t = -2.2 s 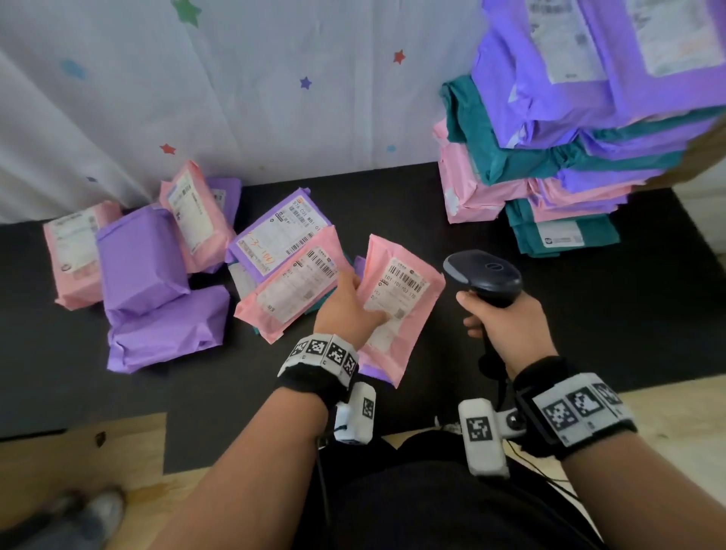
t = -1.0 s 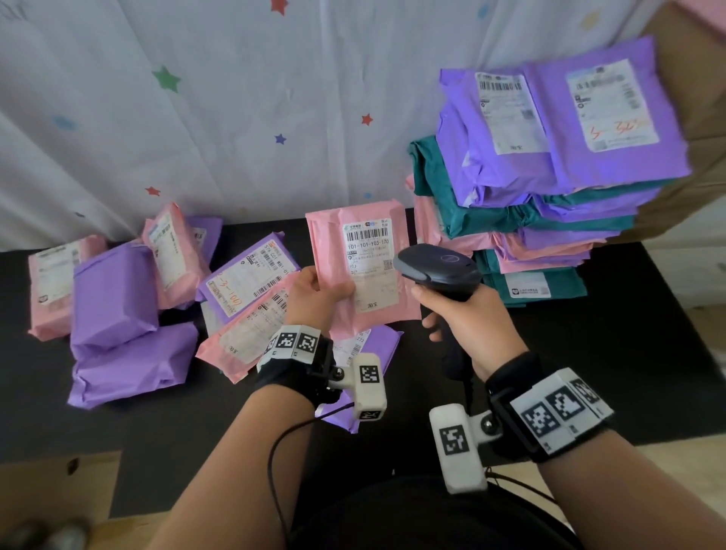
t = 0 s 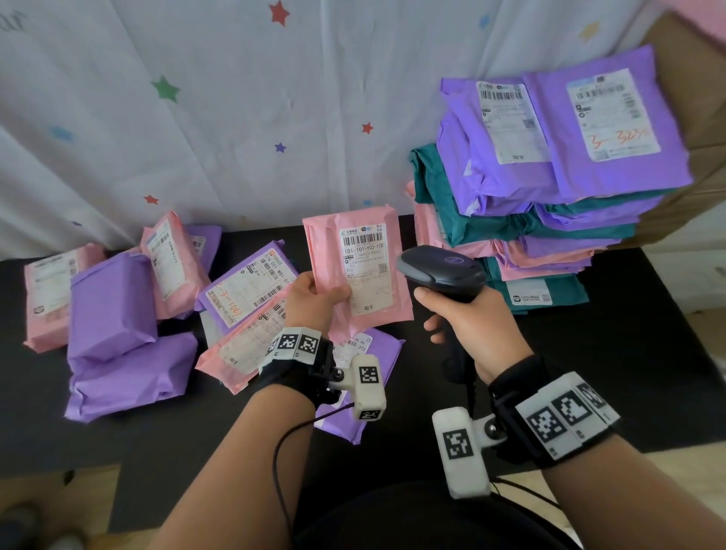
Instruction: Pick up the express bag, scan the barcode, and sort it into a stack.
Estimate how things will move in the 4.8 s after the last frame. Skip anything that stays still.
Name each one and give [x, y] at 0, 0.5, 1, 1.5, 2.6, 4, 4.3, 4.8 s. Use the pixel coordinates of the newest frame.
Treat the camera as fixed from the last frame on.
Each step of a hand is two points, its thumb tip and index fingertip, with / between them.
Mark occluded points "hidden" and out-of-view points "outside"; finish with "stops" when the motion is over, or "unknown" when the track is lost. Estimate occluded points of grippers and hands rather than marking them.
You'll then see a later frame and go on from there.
black barcode scanner: [442, 272] [452, 270] [464, 272] [439, 313] [457, 292] [430, 273] [445, 273] [457, 274]
flat pink express bag: [358, 268] [373, 247] [386, 244] [398, 239] stops
flat purple express bag: [369, 352] [369, 352] [369, 352] [340, 367] [393, 317] [343, 259] [370, 219] [385, 219]
left hand: [348, 289]/[331, 279] [351, 261]/[346, 248] [357, 246]/[351, 227] [341, 374]/[313, 345] [357, 323]/[341, 309] [337, 279]/[328, 270] [352, 246]/[347, 239] [352, 242]/[350, 221]
right hand: [416, 288]/[426, 282] [430, 284]/[440, 276] [442, 283]/[450, 285] [414, 331]/[420, 334] [433, 317]/[439, 322] [403, 294]/[411, 296] [420, 293]/[432, 292] [433, 297]/[441, 296]

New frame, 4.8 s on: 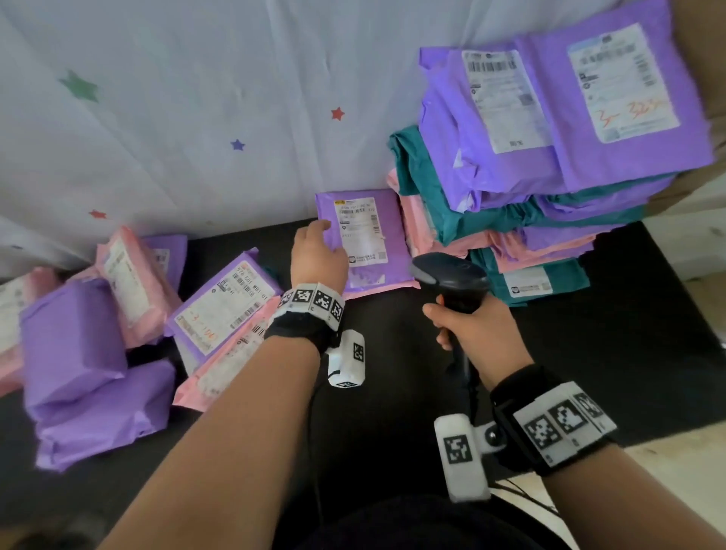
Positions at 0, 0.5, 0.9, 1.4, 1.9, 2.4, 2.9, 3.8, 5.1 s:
black barcode scanner: [451, 279] [370, 304] [367, 307] [383, 300] [382, 297] [362, 301] [349, 306] [468, 251] [625, 197]
narrow pink express bag: [227, 363] [257, 347] [268, 340] [292, 309] [297, 280] [282, 284] [284, 286] [339, 226] [544, 86]
left hand: [332, 247]/[328, 223] [234, 365]/[223, 336] [244, 349]/[246, 344] [256, 308]/[268, 303] [296, 302]/[299, 279] [291, 293]/[283, 280] [287, 295]/[277, 282] [341, 240]/[333, 218] [524, 67]/[477, 56]
right hand: [426, 307]/[435, 304] [351, 337]/[359, 336] [344, 342]/[357, 339] [358, 332]/[369, 326] [357, 335]/[371, 309] [336, 334]/[345, 333] [327, 339]/[339, 340] [431, 282]/[441, 283] [581, 225]/[583, 231]

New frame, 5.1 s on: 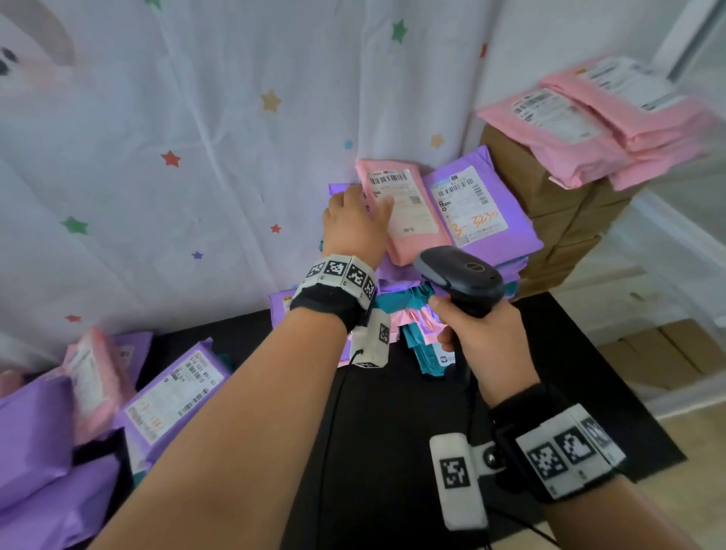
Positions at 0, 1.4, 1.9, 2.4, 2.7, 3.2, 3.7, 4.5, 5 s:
black barcode scanner: [459, 277] [289, 351] [306, 353] [272, 375] [271, 375] [274, 366] [423, 271] [562, 240] [548, 222]
boxy purple bag with orange writing: [174, 397] [260, 371] [272, 375] [241, 364] [243, 363] [244, 356] [315, 205] [463, 181] [453, 174]
left hand: [384, 198]/[359, 190] [226, 354]/[223, 364] [239, 400]/[239, 379] [232, 389]/[208, 377] [234, 389]/[210, 375] [233, 381]/[212, 367] [297, 223]/[271, 223] [495, 191]/[456, 157] [473, 210]/[463, 170]
right hand: [435, 299]/[440, 303] [267, 374]/[276, 365] [281, 375]/[295, 366] [252, 401]/[258, 391] [253, 399]/[257, 391] [256, 392]/[258, 386] [386, 289]/[396, 284] [526, 258]/[534, 255] [516, 235]/[525, 236]

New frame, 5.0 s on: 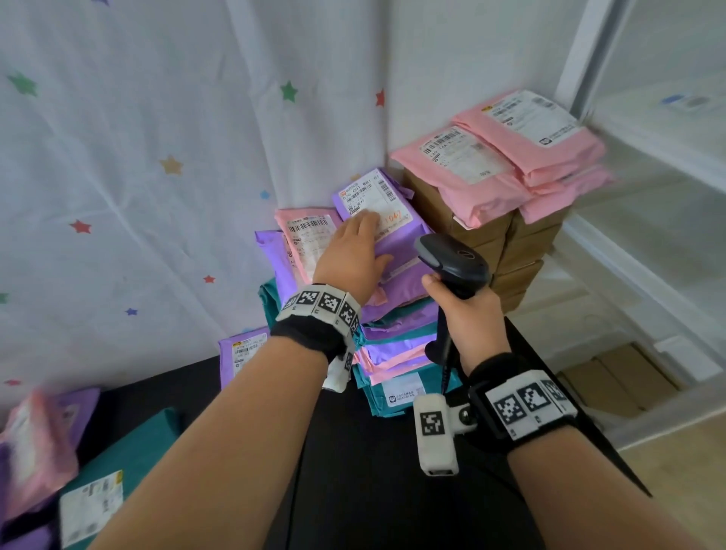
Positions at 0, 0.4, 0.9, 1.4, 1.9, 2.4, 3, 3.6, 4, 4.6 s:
black barcode scanner: [454, 263] [446, 286] [271, 395] [219, 438] [223, 440] [220, 436] [202, 389] [219, 387] [191, 412] [168, 435]
teal express bag: [119, 471] [119, 471] [119, 471] [151, 477] [171, 508] [147, 482] [139, 418] [146, 396] [131, 381] [107, 380]
left hand: [387, 253]/[375, 214] [346, 254]/[342, 224] [160, 454]/[163, 427] [140, 494]/[114, 435] [139, 513]/[132, 478] [120, 493]/[110, 482] [88, 450]/[117, 436] [97, 443]/[142, 433] [115, 443]/[116, 427] [107, 435]/[99, 423]
right hand: [425, 277]/[434, 278] [417, 303]/[423, 304] [249, 420]/[267, 416] [198, 465]/[215, 458] [205, 468]/[217, 464] [199, 464]/[214, 458] [179, 428]/[180, 416] [197, 421]/[198, 416] [168, 434]/[174, 426] [142, 465]/[157, 453]

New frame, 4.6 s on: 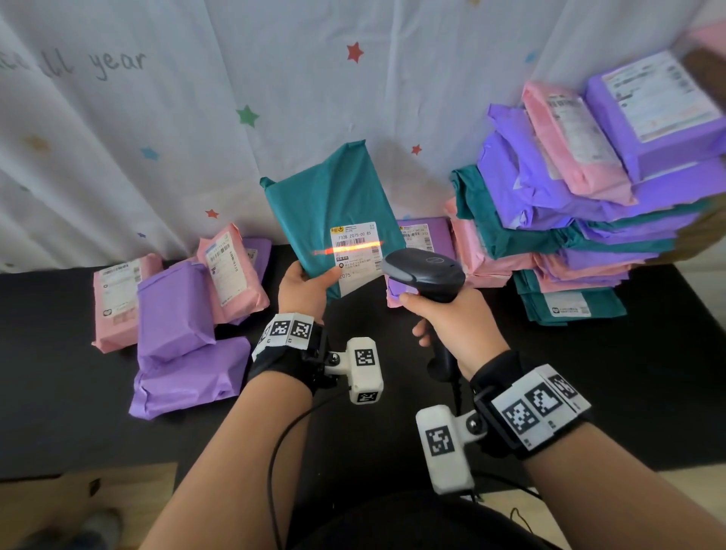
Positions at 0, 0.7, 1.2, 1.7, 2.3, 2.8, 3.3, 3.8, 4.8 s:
black barcode scanner: [425, 273] [445, 272] [497, 281] [463, 277] [289, 295] [300, 306] [356, 311] [249, 283] [282, 255]
teal express bag: [334, 221] [360, 229] [418, 248] [420, 242] stops
boxy pink express bag: [120, 298] [120, 298] [120, 298] [120, 298] [120, 298] [120, 298] [120, 298] [122, 294] [220, 259]
boxy purple express bag: [175, 312] [175, 312] [175, 312] [175, 312] [172, 303] [241, 305] [299, 309] [292, 302] [292, 302]
plain purple express bag: [191, 380] [191, 380] [191, 380] [191, 380] [218, 371] [272, 379] [319, 377] stops
left hand: [337, 268]/[322, 258] [354, 268]/[341, 259] [401, 271]/[381, 260] [375, 269]/[362, 254] [193, 326]/[141, 322] [251, 336]/[207, 314] [295, 338]/[280, 312] [151, 313]/[118, 309] [222, 295]/[193, 270]
right hand: [400, 293]/[410, 287] [421, 289]/[430, 284] [473, 299]/[478, 295] [443, 295]/[447, 292] [271, 320]/[280, 316] [283, 329]/[290, 325] [339, 333]/[345, 329] [236, 307]/[241, 295] [259, 281]/[271, 267]

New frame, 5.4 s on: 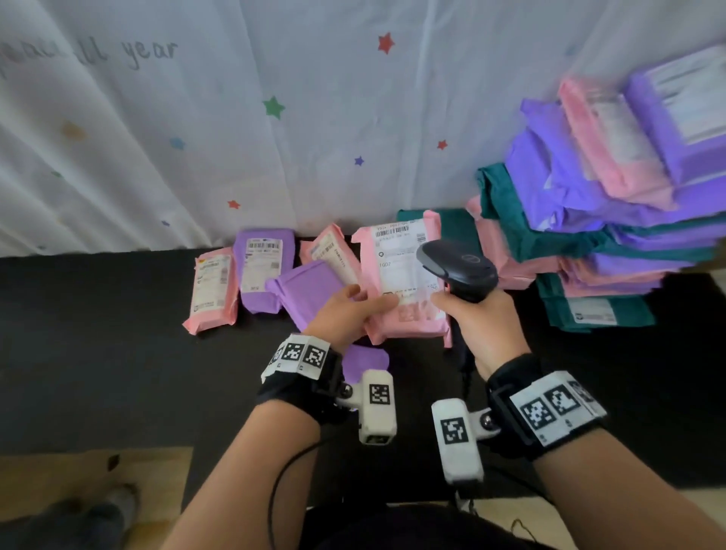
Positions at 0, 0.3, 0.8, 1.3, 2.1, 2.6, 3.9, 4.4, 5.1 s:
black barcode scanner: [458, 268] [485, 266] [480, 270] [503, 267] [550, 281] [458, 291] [539, 249] [501, 253] [482, 259]
boxy pink express bag: [403, 276] [412, 265] [412, 264] [425, 247] [472, 214] stops
boxy purple express bag: [306, 293] [306, 293] [306, 293] [306, 293] [306, 293] [321, 302] [439, 255] [435, 308] [402, 254]
left hand: [394, 303]/[381, 296] [410, 298]/[390, 282] [408, 297]/[377, 274] [416, 273]/[392, 262] [434, 249]/[424, 234] [323, 343]/[306, 301] [377, 265]/[390, 262] [414, 306]/[423, 262] [405, 269]/[373, 262]
right hand: [435, 297]/[440, 293] [458, 284]/[458, 299] [453, 288]/[461, 286] [474, 283]/[480, 280] [521, 293]/[527, 287] [433, 309]/[442, 302] [498, 261]/[501, 252] [479, 289]/[481, 277] [452, 274]/[460, 272]

